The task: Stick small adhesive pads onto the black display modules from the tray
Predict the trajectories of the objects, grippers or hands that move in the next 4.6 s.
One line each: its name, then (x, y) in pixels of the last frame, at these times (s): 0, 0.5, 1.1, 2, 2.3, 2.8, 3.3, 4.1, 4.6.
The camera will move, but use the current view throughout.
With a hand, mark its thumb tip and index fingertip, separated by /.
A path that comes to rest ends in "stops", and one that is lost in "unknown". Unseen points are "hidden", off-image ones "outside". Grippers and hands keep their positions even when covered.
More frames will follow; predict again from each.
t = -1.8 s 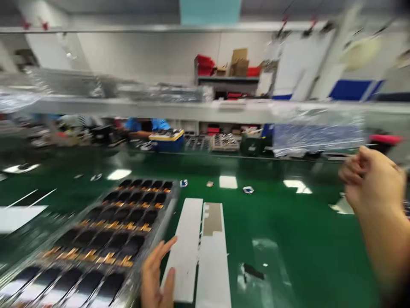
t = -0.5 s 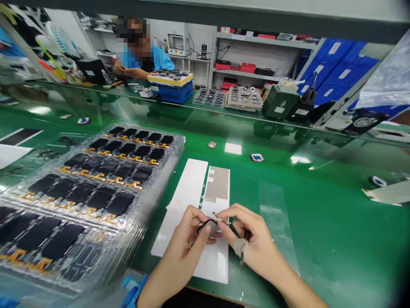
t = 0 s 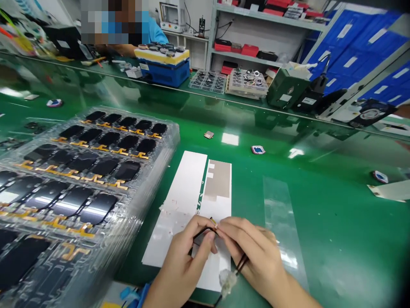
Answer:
black tweezers with taped grip: (232, 275) (239, 230) (251, 225) (248, 234) (248, 229) (244, 227) (243, 227) (246, 190) (249, 193)
black display module with orange flex cable: (205, 235) (197, 229) (208, 243) (208, 241) (208, 242) (208, 241) (209, 241) (211, 218) (211, 218)
left hand: (212, 232)/(215, 236) (201, 224)/(205, 228) (211, 238)/(212, 240) (210, 234)/(212, 240) (215, 236)/(212, 238) (215, 236)/(210, 240) (207, 230)/(211, 240) (219, 227)/(226, 217) (218, 227)/(226, 219)
right hand: (226, 234)/(217, 230) (225, 222)/(223, 230) (218, 236)/(220, 246) (215, 235)/(219, 246) (216, 232)/(219, 242) (215, 232)/(218, 243) (214, 234)/(220, 244) (229, 191)/(229, 193) (230, 191)/(231, 194)

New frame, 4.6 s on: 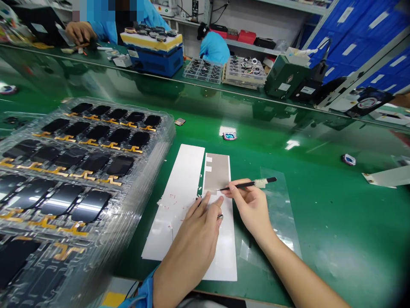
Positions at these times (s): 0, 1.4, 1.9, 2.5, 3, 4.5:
black tweezers with taped grip: (249, 184) (278, 220) (276, 223) (274, 223) (338, 212) (312, 249)
black display module with orange flex cable: (210, 210) (214, 220) (212, 221) (210, 222) (207, 226) (241, 244)
left hand: (217, 219)/(225, 211) (206, 208)/(212, 209) (205, 211)/(210, 213) (204, 210)/(210, 215) (218, 216)/(209, 218) (247, 244)/(249, 247)
right hand: (229, 183)/(229, 185) (249, 216)/(252, 217) (246, 217)/(248, 218) (242, 216)/(245, 218) (292, 203)/(303, 204) (282, 242)/(287, 243)

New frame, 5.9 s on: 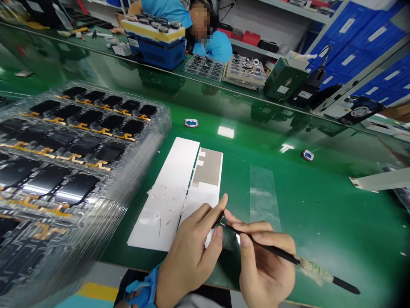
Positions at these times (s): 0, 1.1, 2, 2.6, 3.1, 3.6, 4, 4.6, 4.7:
black tweezers with taped grip: (290, 258) (288, 262) (293, 264) (243, 188) (277, 135) (301, 199) (241, 244) (230, 249) (227, 246)
black display module with orange flex cable: (218, 221) (218, 219) (218, 223) (219, 182) (261, 138) (258, 134) stops
black display module with orange flex cable: outside outside outside outside outside (131, 230) (202, 223) (204, 218) (205, 218)
left hand: (219, 225)/(230, 195) (218, 225)/(229, 194) (219, 224)/(231, 194) (206, 211)/(204, 182) (1, 236)/(5, 218) unknown
right hand: (245, 236)/(256, 242) (243, 234)/(251, 241) (247, 237)/(255, 244) (226, 179)/(231, 190) (262, 135)/(271, 145) (270, 197)/(271, 200) (225, 225)/(222, 215) (220, 216)/(215, 212) (220, 216)/(213, 211)

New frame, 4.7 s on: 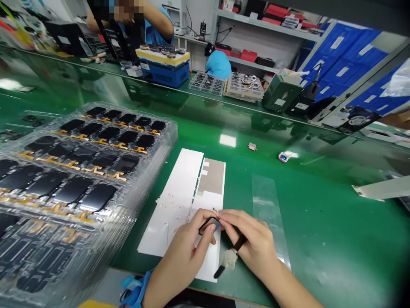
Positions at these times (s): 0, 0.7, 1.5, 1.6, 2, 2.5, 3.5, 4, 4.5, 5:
black tweezers with taped grip: (232, 253) (245, 219) (245, 215) (243, 215) (245, 227) (257, 203) (229, 183) (259, 216) stops
black display module with orange flex cable: (210, 226) (206, 228) (210, 231) (209, 230) (209, 230) (208, 224) (197, 211) (200, 217) stops
left hand: (214, 224)/(220, 221) (208, 223)/(211, 225) (216, 227)/(216, 232) (215, 226)/(217, 232) (214, 225)/(215, 229) (209, 222)/(211, 228) (204, 215)/(209, 212) (198, 208)/(208, 211) (199, 213)/(206, 217) (198, 212)/(205, 217)
right hand: (224, 224)/(218, 219) (223, 215)/(225, 220) (217, 224)/(218, 234) (216, 224)/(218, 233) (216, 224)/(218, 234) (241, 202)/(230, 215) (217, 182)/(223, 184) (236, 213)/(239, 214) stops

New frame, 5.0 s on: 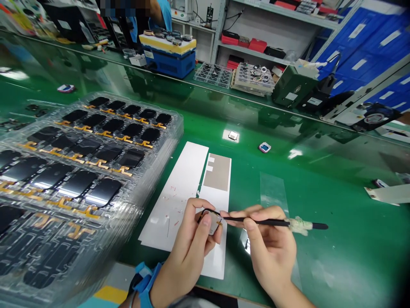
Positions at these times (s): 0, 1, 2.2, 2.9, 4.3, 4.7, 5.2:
black tweezers with taped grip: (274, 222) (296, 248) (302, 251) (321, 277) (294, 263) stops
black display module with orange flex cable: (211, 221) (256, 246) (259, 252) (228, 235) (229, 226) stops
left hand: (206, 211)/(213, 217) (240, 245)/(246, 250) (243, 252)/(249, 256) (230, 229)/(239, 223) (224, 227)/(235, 201) stops
right hand: (247, 218)/(251, 219) (268, 242)/(271, 240) (274, 245)/(278, 244) (267, 249)/(283, 258) (252, 239)/(262, 246) (251, 240)/(260, 245) (250, 238)/(260, 243)

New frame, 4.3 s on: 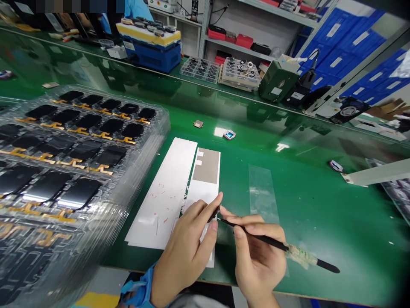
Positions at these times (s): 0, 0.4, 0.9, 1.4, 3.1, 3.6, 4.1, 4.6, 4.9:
black tweezers with taped grip: (278, 245) (277, 244) (278, 245) (277, 245) (247, 166) (251, 141) (253, 198) (245, 250) (235, 251)
black display module with orange flex cable: (214, 215) (214, 214) (214, 214) (214, 215) (224, 160) (242, 136) (238, 132) stops
black display module with orange flex cable: hidden hidden hidden hidden outside outside outside (207, 225) (209, 216)
left hand: (213, 219)/(224, 193) (214, 220)/(224, 194) (212, 219)/(223, 194) (215, 220)/(223, 194) (207, 215)/(215, 184) outside outside (211, 228)/(217, 232) (211, 217)/(213, 224)
right hand: (240, 227)/(248, 233) (239, 228)/(247, 231) (238, 227)/(246, 230) (237, 228)/(244, 231) (232, 160)/(231, 169) (243, 143)/(253, 153) (235, 199)/(246, 208) (231, 218)/(229, 219) (224, 216)/(220, 217)

